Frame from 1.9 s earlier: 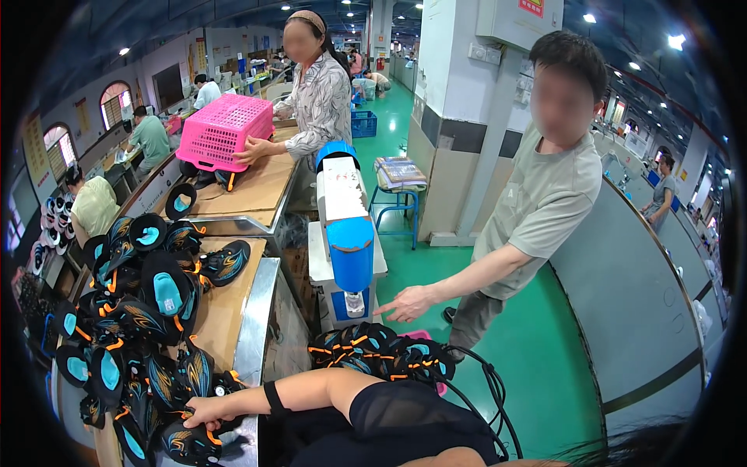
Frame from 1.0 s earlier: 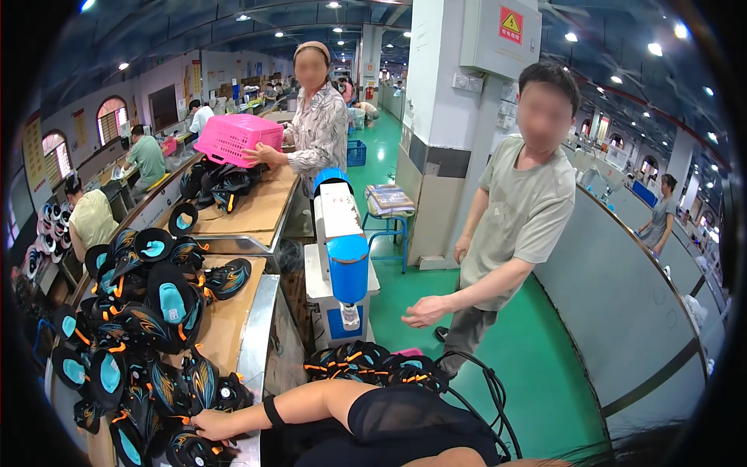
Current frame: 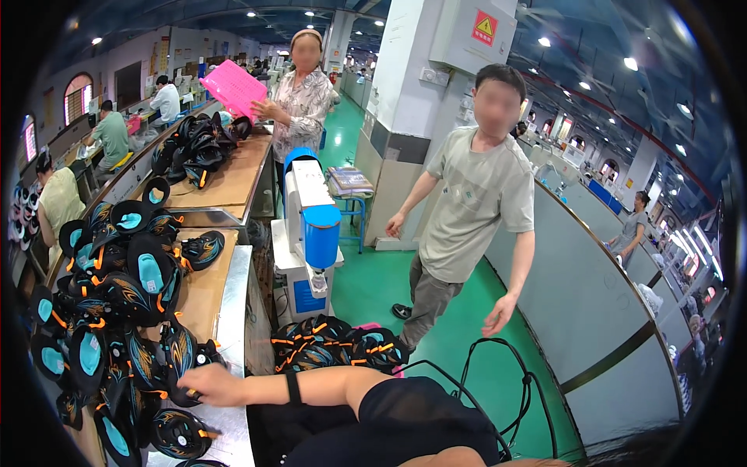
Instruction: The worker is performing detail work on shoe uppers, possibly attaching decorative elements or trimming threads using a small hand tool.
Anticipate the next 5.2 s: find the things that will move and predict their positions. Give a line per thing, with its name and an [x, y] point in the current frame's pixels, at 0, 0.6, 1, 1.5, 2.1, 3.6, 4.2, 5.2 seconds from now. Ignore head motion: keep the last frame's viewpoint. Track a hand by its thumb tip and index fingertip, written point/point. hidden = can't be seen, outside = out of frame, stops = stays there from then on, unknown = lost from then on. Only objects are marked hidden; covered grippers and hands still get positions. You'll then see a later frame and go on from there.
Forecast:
black shoe upper with teal-orange pattern: [203, 463] hidden hidden hidden hidden outside [208, 459] [211, 465]
left hand: outside outside outside [209, 465]/[203, 466] outside/[201, 463] outside/[197, 462] outside/[196, 466] outside
right hand: [198, 397]/[184, 386] [204, 380]/[178, 363] [204, 384]/[184, 365] [202, 453]/[188, 449] outside [240, 452]/[220, 452] [238, 461]/[221, 463] [238, 463]/[224, 464]

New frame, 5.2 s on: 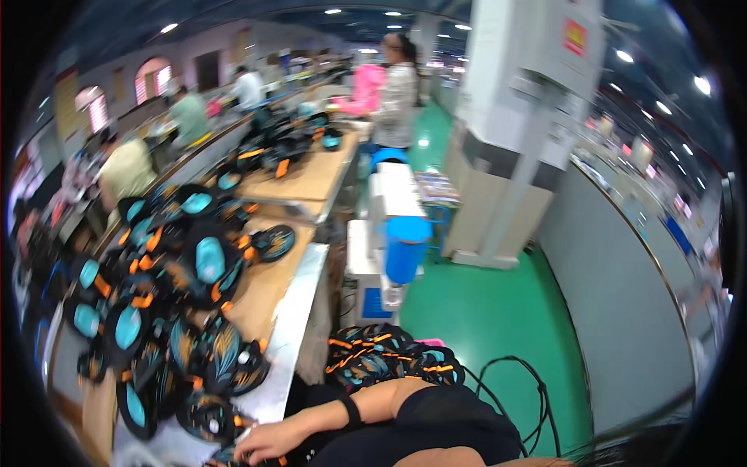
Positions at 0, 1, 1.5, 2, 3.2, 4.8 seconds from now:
black shoe upper with teal-orange pattern: [228, 458] outside outside outside outside [227, 465]
small lighter with metal tip: hidden [240, 452] [228, 438] [222, 448] [224, 448] hidden
left hand: [204, 464]/[213, 460] outside/[217, 463] outside/[220, 464] outside/[232, 466] outside/[231, 466] outside/[204, 461]
right hand: [257, 465]/[242, 461] outside/[232, 458] [228, 444]/[225, 444] [206, 439]/[213, 444] [209, 441]/[211, 444] [262, 460]/outside

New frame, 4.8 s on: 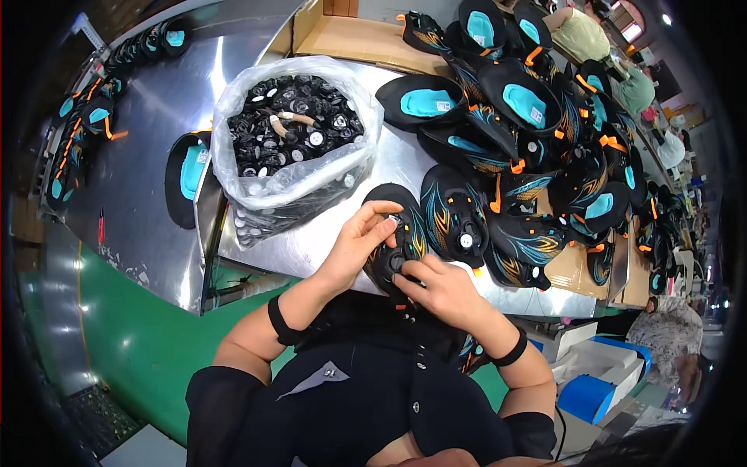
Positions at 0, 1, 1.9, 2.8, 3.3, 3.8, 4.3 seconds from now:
black shoe upper with teal-orange pattern: [393, 239] [385, 238] [162, 236] [180, 160] stops
black shoe upper with teal-orange pattern: [454, 215] [454, 215] [450, 222] [383, 212] [342, 267] [336, 259] [333, 248]
black shoe upper with teal-orange pattern: [467, 142] [467, 142] [467, 142] [462, 137] [423, 190] stops
small lighter with metal tip: hidden [405, 280] hidden [522, 163] [477, 183] [422, 252] [412, 248]
left hand: [392, 223]/[400, 215] [395, 244]/[389, 244] [136, 205]/[134, 192] [392, 255]/[416, 236] [377, 253]/[390, 236] [366, 250]/[386, 248] [383, 261]/[392, 276]
right hand: [418, 294]/[403, 279] [400, 268]/[400, 257] [479, 229]/[484, 208] [500, 153]/[502, 161] [469, 192]/[475, 167] [421, 250]/[410, 222] [422, 223]/[404, 220]

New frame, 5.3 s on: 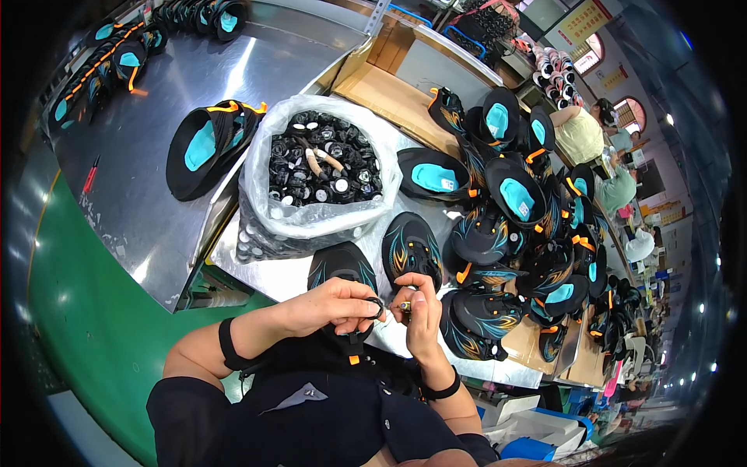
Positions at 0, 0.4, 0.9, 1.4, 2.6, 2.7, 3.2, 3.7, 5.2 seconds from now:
black shoe upper with teal-orange pattern: [343, 290] [345, 291] [358, 307] [368, 298] [371, 298] [371, 298] [381, 326] [197, 155] [226, 137]
black shoe upper with teal-orange pattern: [411, 249] [411, 249] [411, 249] [411, 249] [411, 249] [411, 249] [411, 249] [389, 255] [363, 299]
small lighter with metal tip: [405, 309] [410, 305] [416, 325] [370, 311] [393, 329] [391, 325] [432, 302] [413, 281] [407, 328]
left hand: [377, 306]/[381, 320] [376, 312]/[383, 322] [369, 269]/[377, 268] [370, 249]/[375, 247] [373, 305]/[375, 303] [373, 313]/[372, 302] [354, 354]/[390, 316] [174, 127]/[183, 113] [371, 287]/[382, 287]
right hand: [419, 289]/[401, 284] [425, 292]/[407, 283] [397, 316]/[395, 310] [356, 308]/[358, 298] [379, 325]/[387, 313] [383, 322]/[388, 304] [396, 304]/[404, 286] [400, 281]/[409, 264] [397, 331]/[391, 307]

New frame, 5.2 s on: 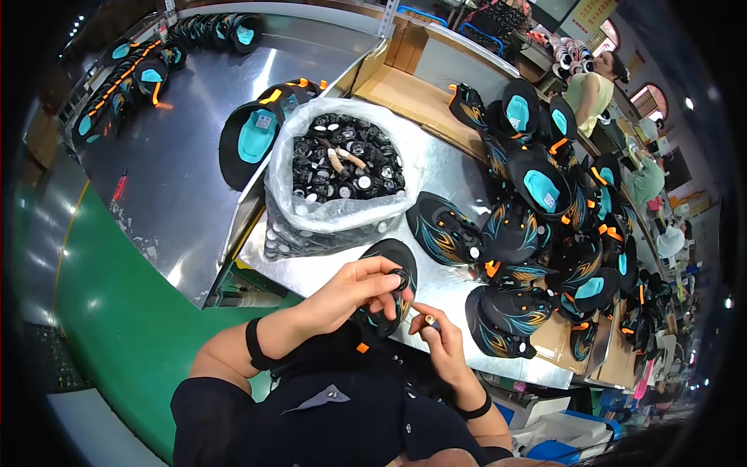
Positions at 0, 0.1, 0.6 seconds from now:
small lighter with metal tip: [432, 322] [438, 307] [425, 297]
left hand: [393, 279]/[404, 280] [398, 286]/[407, 287] [408, 296]/[410, 305]
right hand: [421, 325]/[415, 301] [445, 302]/[431, 286] [437, 279]/[423, 273]

